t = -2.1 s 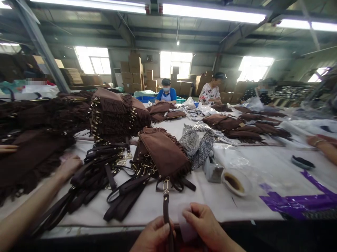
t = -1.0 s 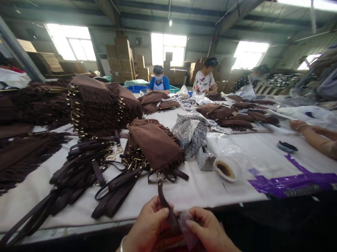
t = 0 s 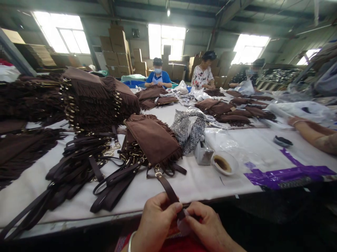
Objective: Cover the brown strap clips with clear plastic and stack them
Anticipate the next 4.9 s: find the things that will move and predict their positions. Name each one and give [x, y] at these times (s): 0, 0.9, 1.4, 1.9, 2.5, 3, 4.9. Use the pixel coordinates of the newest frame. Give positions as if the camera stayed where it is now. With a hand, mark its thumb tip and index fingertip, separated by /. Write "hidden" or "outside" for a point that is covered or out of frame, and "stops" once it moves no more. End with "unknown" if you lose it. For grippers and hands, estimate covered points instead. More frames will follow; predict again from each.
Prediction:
brown wrist strap with gold clip: [172, 195] [174, 195] [170, 196] [166, 177] [169, 191] [167, 186] [163, 192]
long clear plastic sleeve: [183, 224] [185, 214] [187, 214] [176, 199] [165, 183] [163, 178] [161, 185]
left hand: [181, 203]/[180, 201] [186, 209]/[185, 209] [166, 166]/[165, 165] [166, 161]/[167, 158] [162, 171]/[168, 170] [156, 165]/[158, 168] [154, 165]/[155, 167]
right hand: [184, 216]/[184, 223] [182, 218]/[180, 219] [183, 219]/[184, 221] [173, 181]/[173, 189] [163, 172]/[161, 178] [160, 168]/[160, 174] unknown

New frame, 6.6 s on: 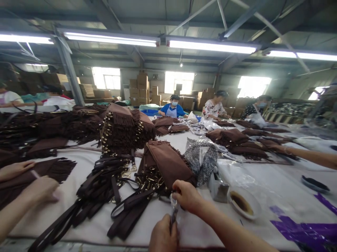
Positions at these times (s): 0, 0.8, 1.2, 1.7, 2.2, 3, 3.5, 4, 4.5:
brown wrist strap with gold clip: [173, 223] [171, 215] [171, 225] [170, 224] [171, 212] [169, 238] [180, 243] [176, 232] [169, 228]
long clear plastic sleeve: [174, 212] [171, 203] [172, 210] [171, 203] [171, 200] [170, 247] [181, 243] [176, 229] [169, 226]
left hand: [172, 223]/[174, 230] [176, 199]/[177, 208] [172, 198]/[178, 211] [173, 197]/[176, 209] [176, 202]/[180, 209] [174, 196]/[174, 203] [175, 195]/[176, 197] [174, 201]/[177, 210] [162, 184]/[166, 193]
right hand: [176, 195]/[174, 192] [173, 178]/[174, 181] [172, 188]/[176, 198] [170, 188]/[175, 196] [168, 198]/[169, 206] [172, 205]/[171, 213] [174, 226]/[175, 236] [170, 236]/[175, 248] [169, 249]/[173, 250]

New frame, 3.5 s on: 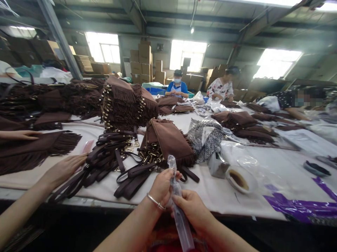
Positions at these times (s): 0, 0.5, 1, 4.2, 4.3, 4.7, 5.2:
brown wrist strap with gold clip: [177, 206] [174, 198] [168, 194] hidden [162, 180] [162, 184] [157, 188]
long clear plastic sleeve: [178, 206] [174, 196] [168, 193] hidden [164, 174] [163, 176] [156, 185]
left hand: [175, 168]/[176, 171] [173, 173]/[177, 181] [162, 159]/[166, 167] unknown
right hand: [173, 193]/[174, 201] [169, 201]/[172, 210] [167, 210]/[170, 210] [226, 170]/[225, 174] [217, 175]/[218, 182] [163, 180]/[164, 188] [161, 182]/[158, 187]

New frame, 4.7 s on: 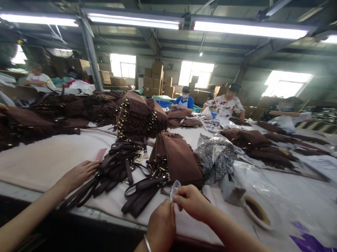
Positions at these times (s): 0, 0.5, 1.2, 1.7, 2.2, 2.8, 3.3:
brown wrist strap with gold clip: [173, 203] [167, 207] [171, 207] [171, 231] [176, 219] [176, 228] [179, 227]
long clear plastic sleeve: [174, 194] [167, 203] [172, 198] [173, 221] [177, 208] [176, 224] [179, 214]
left hand: [172, 205]/[176, 210] [166, 207]/[164, 198] [170, 203]/[173, 213] [177, 209]/[179, 220] [179, 211]/[181, 224] [178, 209]/[175, 215] [173, 212]/[176, 220]
right hand: [176, 199]/[177, 209] [172, 201]/[170, 206] [178, 206]/[175, 204] [181, 211]/[178, 208] [176, 209]/[177, 219] [178, 214]/[177, 217] [179, 215]/[180, 224]

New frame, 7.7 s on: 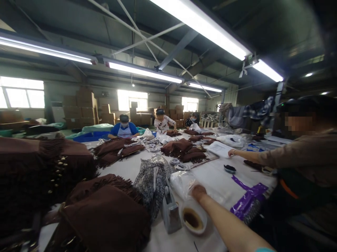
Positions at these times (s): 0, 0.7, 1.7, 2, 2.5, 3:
brown fringed pouch: [108, 213] hidden [98, 234] [99, 234] [101, 233] [103, 232]
small clear plastic bag: [187, 186] outside outside outside outside outside
right hand: [189, 190]/[190, 187] outside outside outside outside outside

